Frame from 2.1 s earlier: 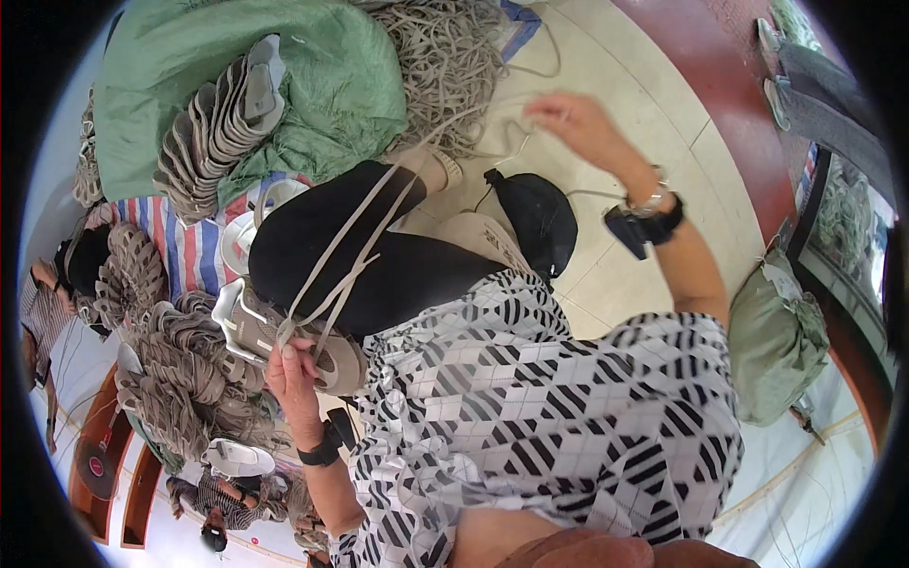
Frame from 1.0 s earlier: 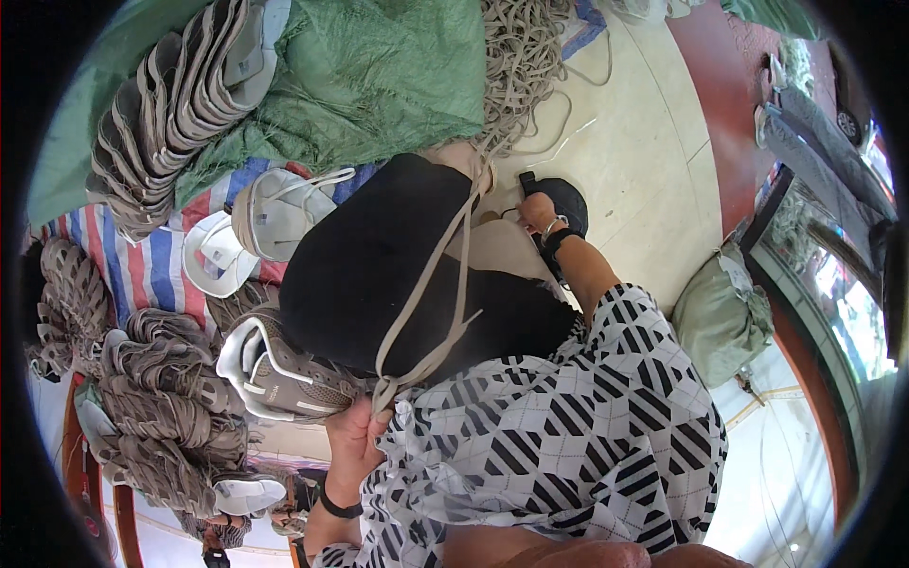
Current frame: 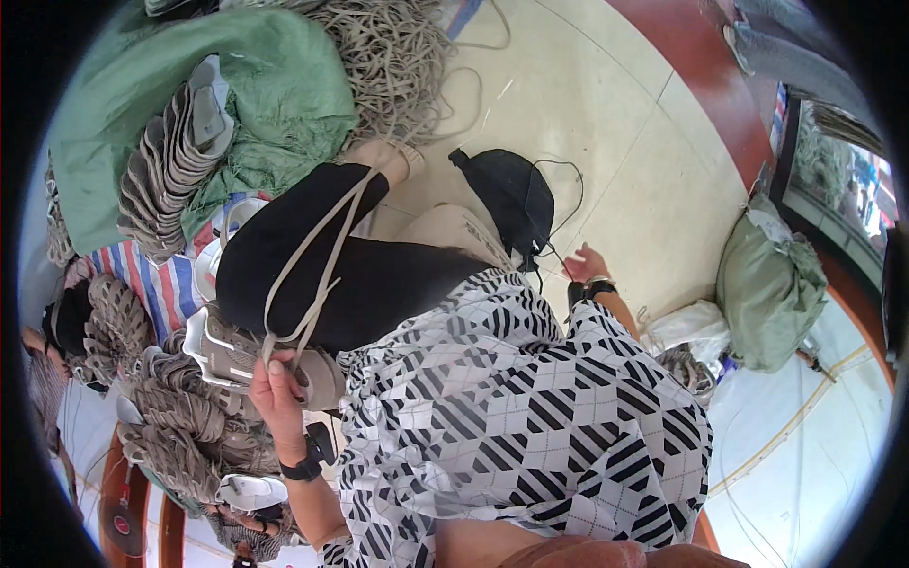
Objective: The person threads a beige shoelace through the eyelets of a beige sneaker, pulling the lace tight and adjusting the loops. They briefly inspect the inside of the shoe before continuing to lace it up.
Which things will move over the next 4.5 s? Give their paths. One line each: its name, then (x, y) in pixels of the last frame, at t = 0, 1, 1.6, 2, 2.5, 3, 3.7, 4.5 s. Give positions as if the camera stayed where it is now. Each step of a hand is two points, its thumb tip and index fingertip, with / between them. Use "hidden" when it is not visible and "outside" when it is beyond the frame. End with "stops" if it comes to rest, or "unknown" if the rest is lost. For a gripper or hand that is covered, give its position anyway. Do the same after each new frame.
beige sneaker upper: (244, 361) (243, 366) (250, 367) (247, 375) (246, 382) (268, 389) (256, 387) (288, 337)
beige shoelace: (305, 305) (293, 302) (302, 312) (302, 330) (269, 387) (265, 384) (314, 409) (287, 358)
black pouch bag: (510, 199) (510, 199) (474, 185) (488, 216) hidden hidden hidden hidden
left hand: (273, 361)/(288, 355) (269, 360)/(280, 351) (286, 364)/(306, 354) (287, 378)/(308, 366) (255, 397)/(272, 377) (228, 449)/(230, 436) (320, 417)/(331, 407) (237, 349)/(209, 338)
right hand: (583, 241)/(574, 251) (548, 197)/(549, 198) (460, 169)/(466, 143) (464, 185)/(466, 166) (281, 388)/(263, 376) (250, 234)/(268, 224) (322, 419)/(329, 405) (238, 336)/(237, 326)

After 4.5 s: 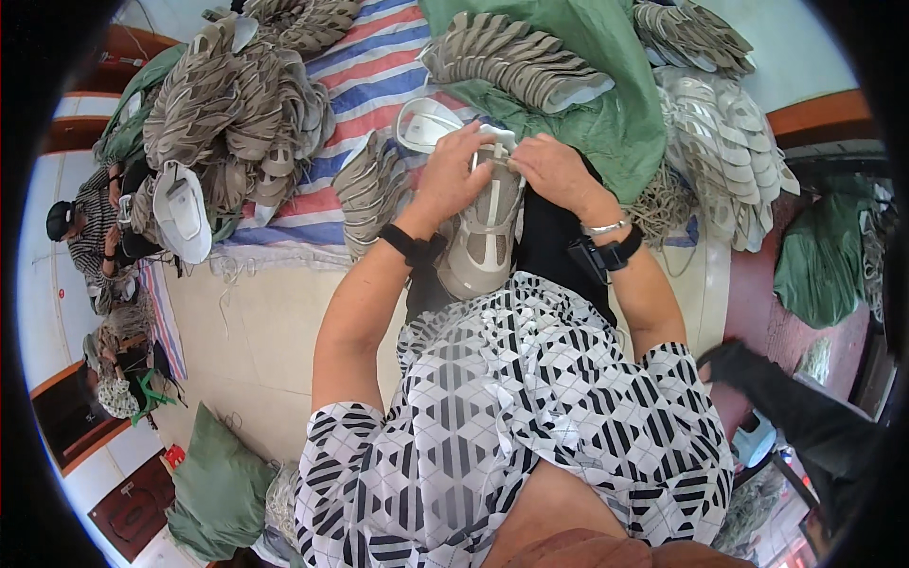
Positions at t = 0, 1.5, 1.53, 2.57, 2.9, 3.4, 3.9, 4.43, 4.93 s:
beige sneaker upper: (483, 216) (488, 209) (488, 209) (482, 193) (481, 186) (474, 203) stops
beige shoelace: (493, 220) (500, 228) (500, 228) (484, 216) (479, 219) (496, 218) (505, 224) (545, 228) (494, 223)
left hand: (486, 166)/(490, 135) (480, 215)/(460, 156) (481, 216)/(461, 156) (471, 231)/(483, 217) (466, 216)/(462, 211) (474, 226)/(449, 232) (242, 183)/(244, 182) (118, 254)/(116, 250) (78, 392)/(73, 389)
right hand: (515, 167)/(519, 165) (513, 224)/(515, 226) (513, 224)/(515, 226) (502, 222)/(505, 220) (492, 218)/(494, 211) (534, 203)/(520, 202) (718, 262)/(718, 262) (778, 367)/(784, 363) (752, 393)/(755, 398)

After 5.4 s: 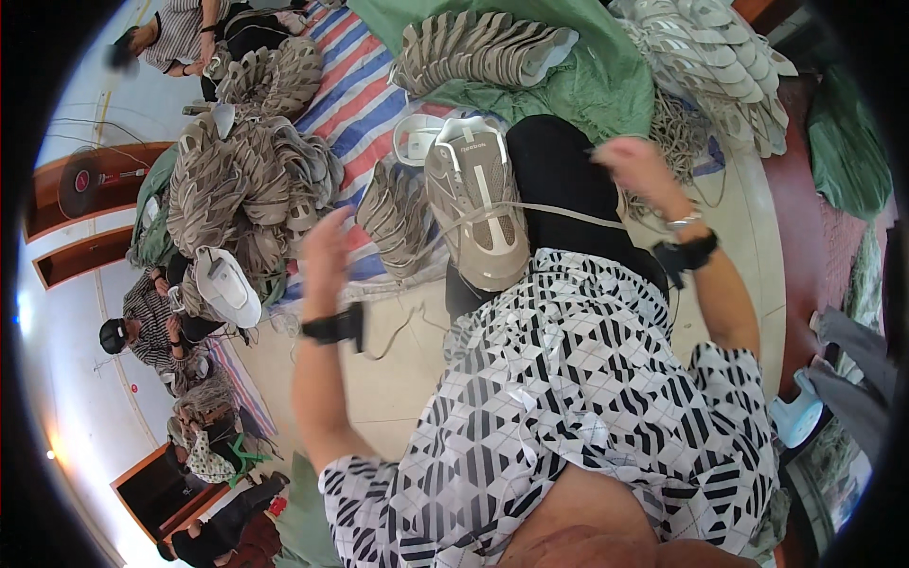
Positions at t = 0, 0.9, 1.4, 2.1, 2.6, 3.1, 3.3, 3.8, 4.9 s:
beige shoelace: (497, 207) (516, 214) (518, 208) (513, 210) (504, 211) (515, 207) (546, 193) (495, 219) (489, 222)
left hand: (326, 236)/(334, 223) (504, 204)/(499, 205) (511, 209)/(506, 204) (497, 198)/(501, 201) (484, 196)/(483, 189) (435, 171)/(437, 163) (440, 200)/(441, 185) (468, 221)/(470, 227) (481, 223)/(478, 223)
right hand: (615, 157)/(610, 160) (525, 208)/(533, 209) (519, 208)/(523, 214) (522, 219)/(518, 204) (512, 216)/(519, 210) (524, 165)/(514, 163) (738, 92)/(731, 78) (508, 191)/(519, 206) (486, 194)/(491, 210)

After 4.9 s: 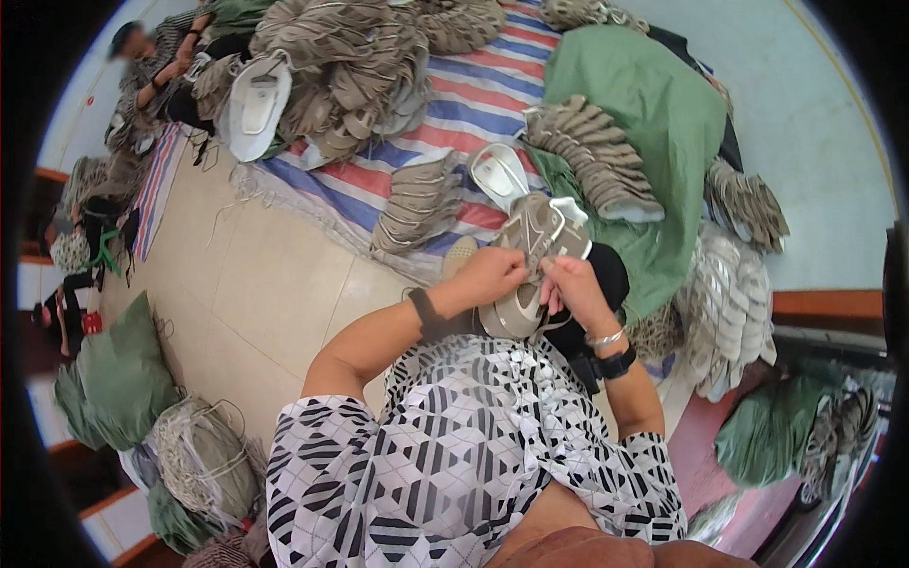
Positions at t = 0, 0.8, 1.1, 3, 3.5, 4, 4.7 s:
beige sneaker upper: (534, 258) (536, 255) (525, 262) (540, 268) (537, 267) (549, 275) (540, 265)
beige shoelace: (528, 281) (592, 302) (514, 264) (568, 286) (592, 284) (620, 282) (556, 281)
left hand: (524, 276)/(519, 273) (511, 265)/(521, 249) (509, 266)/(512, 252) (528, 276)/(554, 246) (515, 244)/(557, 240) (604, 278)/(595, 284) (517, 282)/(524, 271)
right hand: (548, 263)/(538, 275) (529, 264)/(528, 261) (528, 265)/(529, 274) (651, 209)/(647, 208) unknown

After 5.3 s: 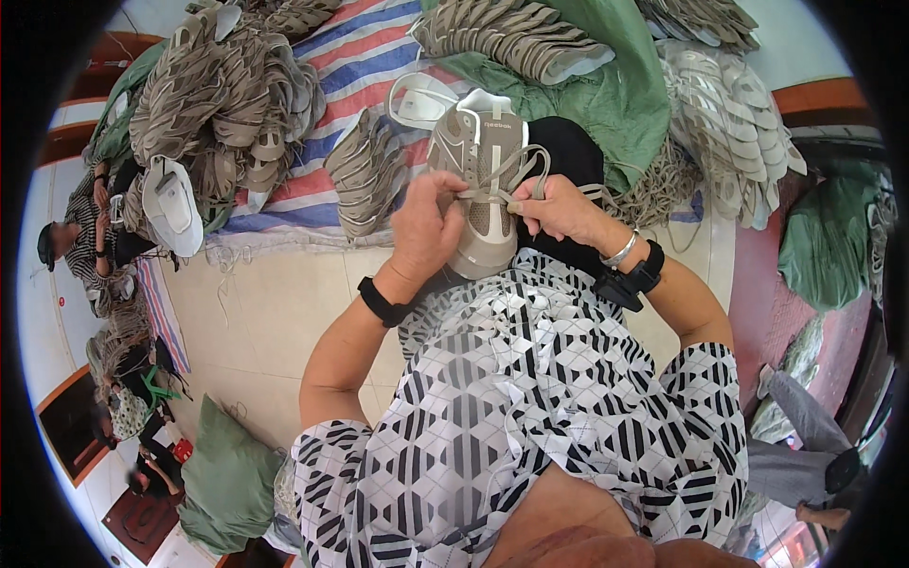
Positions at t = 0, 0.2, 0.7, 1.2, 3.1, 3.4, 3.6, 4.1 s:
beige shoelace: (500, 193) (508, 191) (515, 194) (521, 161) (490, 176) (493, 177) (481, 199) (485, 183)
left hand: (457, 200)/(455, 183) (480, 192)/(483, 171) (489, 200)/(496, 191) (503, 205)/(500, 192) (312, 143)/(320, 144) (207, 215)/(207, 215) (166, 340)/(164, 336) (371, 153)/(380, 151)
right hand: (513, 206)/(517, 213) (516, 201)/(518, 206) (522, 203)/(523, 204) (543, 177)/(553, 189) (720, 103)/(713, 117) (770, 213)/(766, 207) (759, 266)/(754, 261) (607, 153)/(598, 137)

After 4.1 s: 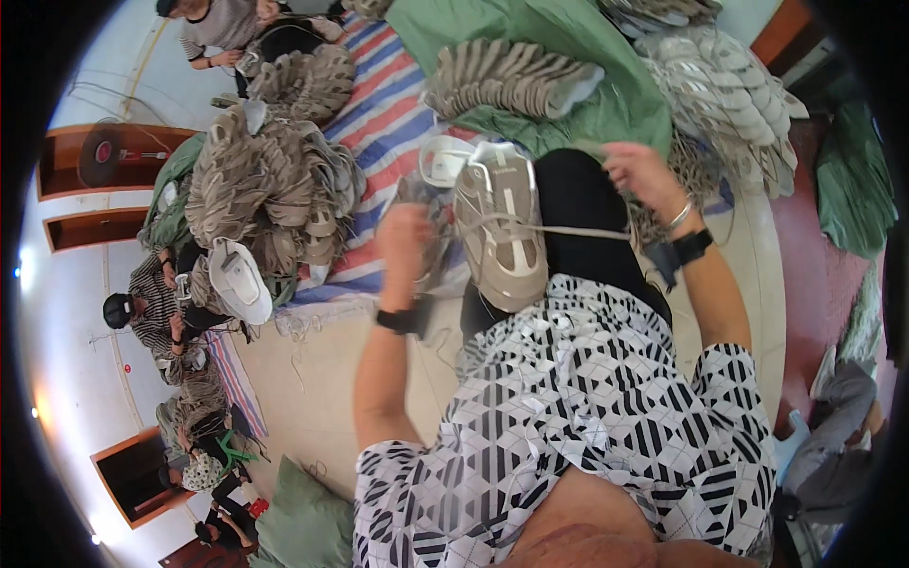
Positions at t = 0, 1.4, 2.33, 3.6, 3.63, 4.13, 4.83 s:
beige sneaker upper: (501, 224) (501, 223) (502, 225) (486, 219) (487, 217) (491, 206) (486, 221)
beige shoelace: (511, 226) (515, 233) (516, 233) (509, 246) (509, 244) (513, 247) (508, 241)
white-lined beige shoe upper: (445, 160) (445, 160) (445, 160) (445, 160) (445, 160) (450, 171) (363, 181)
left hand: (405, 218)/(414, 215) (480, 225)/(488, 239) (487, 224)/(483, 240) (451, 212)/(453, 206) (447, 207)/(451, 201) (453, 190)/(450, 188) (345, 211)/(322, 186)
right hand: (615, 168)/(604, 155) (561, 225)/(563, 223) (549, 221)/(554, 220) (540, 209)/(550, 201) (541, 211)/(550, 202) (541, 215)/(547, 205) (536, 197)/(544, 195)

